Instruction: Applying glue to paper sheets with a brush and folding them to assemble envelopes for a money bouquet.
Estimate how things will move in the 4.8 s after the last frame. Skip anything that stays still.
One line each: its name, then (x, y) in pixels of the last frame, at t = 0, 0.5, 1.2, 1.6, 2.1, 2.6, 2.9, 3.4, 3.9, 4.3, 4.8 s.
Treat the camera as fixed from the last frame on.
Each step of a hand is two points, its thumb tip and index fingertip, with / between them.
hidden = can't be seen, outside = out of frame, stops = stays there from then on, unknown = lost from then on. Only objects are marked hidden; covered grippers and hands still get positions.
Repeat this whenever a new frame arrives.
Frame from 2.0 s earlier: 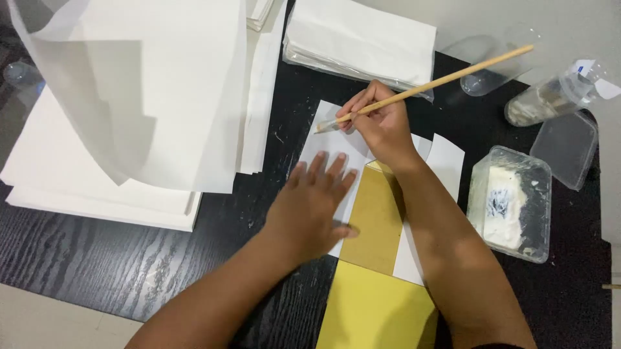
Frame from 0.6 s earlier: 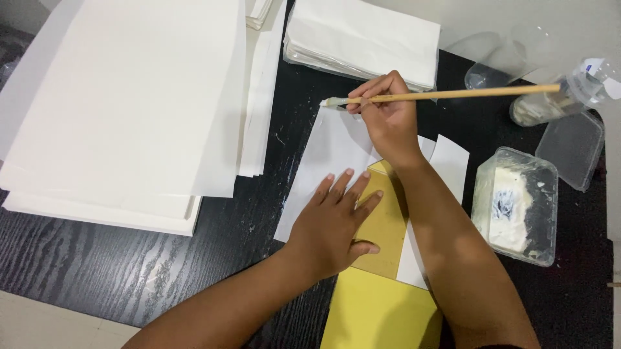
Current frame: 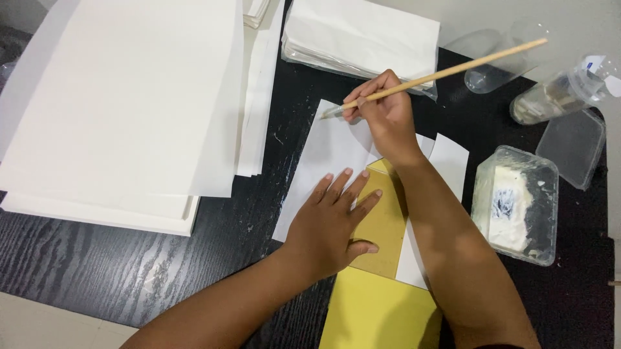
long wooden glue brush: (434, 78) (434, 90) (438, 110) (428, 154) (513, 218) (541, 233) (522, 220) (550, 236) stops
white envelope paper sheet: (372, 189) (372, 190) (372, 190) (368, 194) (377, 199) (395, 213) (389, 206) (389, 209) (377, 199) (377, 197) (371, 194)
yellow cardboard envelope template: (379, 278) (380, 279) (382, 284) (391, 311) (421, 342) outside (453, 347) (451, 345) (435, 339) (433, 347) (433, 347)
left hand: (376, 246)/(379, 194) (377, 246)/(381, 194) (378, 246)/(378, 195) (379, 247)/(375, 196) (382, 248)/(378, 193) (411, 297)/(435, 249) (413, 298)/(424, 252) (408, 277)/(403, 243) (394, 250)/(389, 211) (367, 198)/(360, 160) (375, 130)/(365, 108)
right hand: (357, 98)/(365, 95) (360, 93)/(366, 89) (358, 101)/(370, 94) (340, 114)/(358, 103) (506, 177)/(488, 167) (570, 215)/(540, 188) (545, 212)/(525, 176) (450, 217)/(456, 179) (408, 198)/(433, 167) (409, 197)/(433, 166) (425, 191)/(433, 163)

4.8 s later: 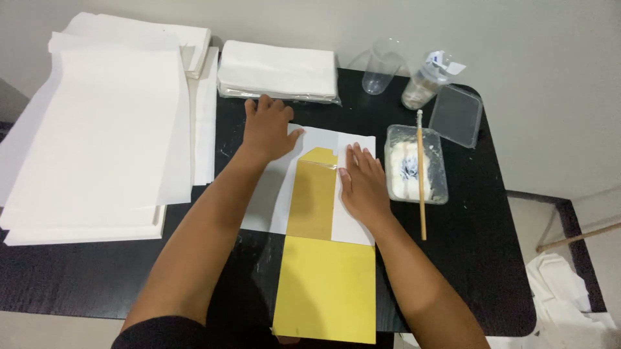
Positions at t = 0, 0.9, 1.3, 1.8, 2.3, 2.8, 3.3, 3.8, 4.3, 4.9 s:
white envelope paper sheet: (308, 181) (305, 179) (315, 180) (309, 181) (333, 184) stops
left hand: (298, 132)/(289, 118) (262, 143)/(249, 122) (267, 214)/(225, 162) (277, 221)/(270, 219) (297, 228)/(292, 193) (315, 232)/(317, 199) (334, 254)/(335, 225) (345, 204)/(341, 174) (351, 157)/(349, 136) (339, 265)/(348, 227)
right hand: (342, 167)/(348, 147) (344, 167)/(352, 146) (343, 168)/(357, 147) (347, 168)/(354, 148) (348, 168)/(351, 146) (350, 166)/(355, 145) (357, 162)/(362, 141) (352, 167)/(358, 146) stops

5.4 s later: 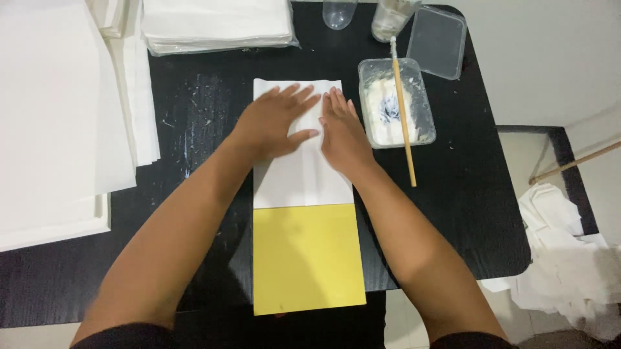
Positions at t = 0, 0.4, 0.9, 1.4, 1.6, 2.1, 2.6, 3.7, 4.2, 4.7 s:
left hand: (318, 132)/(319, 99) (319, 133)/(315, 94) (310, 236)/(319, 198) (319, 140)/(313, 102) (323, 138)/(318, 94) (314, 252)/(318, 193) (326, 159)/(308, 107) (307, 221)/(306, 175) (311, 133)/(305, 96) (307, 191)/(309, 158)

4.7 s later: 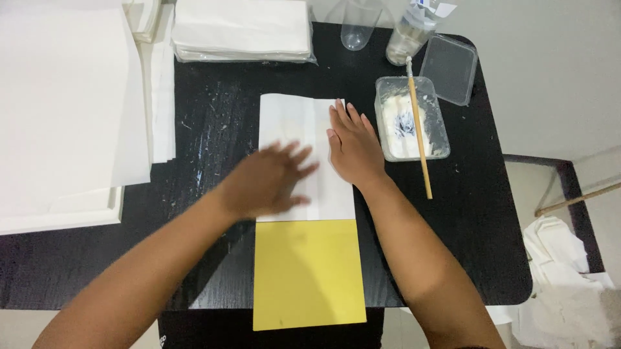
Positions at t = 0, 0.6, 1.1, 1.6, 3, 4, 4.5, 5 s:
left hand: (313, 199)/(317, 168) (318, 182)/(319, 143) (296, 118)/(290, 91) (286, 133)/(279, 122) (286, 133)/(290, 125) (324, 150)/(315, 139) (322, 161)/(313, 156) (321, 163)/(307, 144)
right hand: (331, 128)/(332, 107) (329, 129)/(331, 108) (330, 129)/(334, 106) (322, 129)/(321, 115) (324, 133)/(322, 125) (343, 145)/(335, 106) (338, 136)/(338, 103) (331, 138)/(329, 111)

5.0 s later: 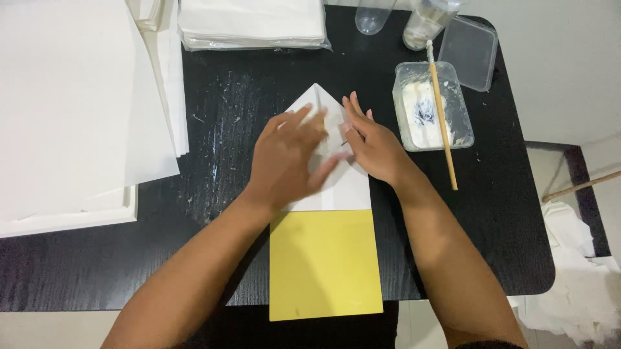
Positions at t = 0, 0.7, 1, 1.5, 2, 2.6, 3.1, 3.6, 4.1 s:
left hand: (343, 156)/(326, 136) (329, 178)/(319, 132) (325, 176)/(320, 138) (328, 198)/(321, 154) (319, 193)/(322, 165) (313, 146)/(320, 116) (337, 164)/(333, 101) (338, 171)/(337, 100) (337, 172)/(338, 100)
right hand: (349, 129)/(346, 101) (337, 130)/(335, 105) (337, 130)/(336, 107) (325, 143)/(328, 113) (321, 153)/(330, 114) (317, 167)/(331, 114) (329, 143)/(336, 114) (333, 146)/(357, 107) (337, 141)/(344, 109)

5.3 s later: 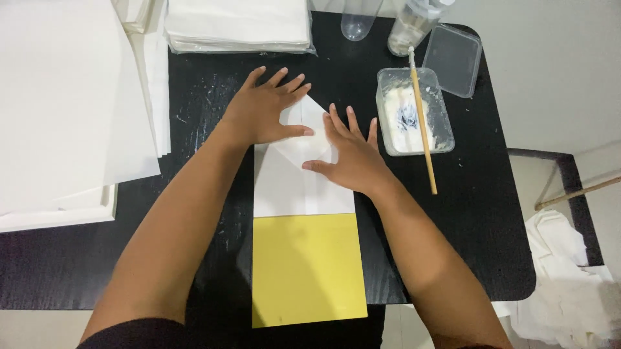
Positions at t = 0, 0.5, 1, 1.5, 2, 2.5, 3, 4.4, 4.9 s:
white envelope paper sheet: (304, 161) (302, 159) (302, 159) (302, 158) (302, 165) (301, 174) (305, 171) (311, 163) (287, 196)
yellow cardboard envelope template: (306, 232) (306, 232) (306, 232) (306, 232) (304, 239) (294, 249) (302, 246) (320, 244) (324, 270)
left hand: (311, 132)/(310, 86) (296, 171)/(294, 162) (274, 156)/(294, 139) (281, 154)/(289, 141) (289, 162)/(290, 156) (291, 151)/(296, 150) (293, 149)/(296, 147) (295, 155)/(287, 110) (286, 136)/(284, 135)
right hand: (301, 163)/(325, 112) (328, 139)/(324, 117) (335, 150)/(324, 116) (308, 163)/(300, 159) (302, 161)/(295, 164) (305, 140)/(299, 138) (329, 137)/(345, 131) (311, 134)/(339, 119) (276, 170)/(295, 130)

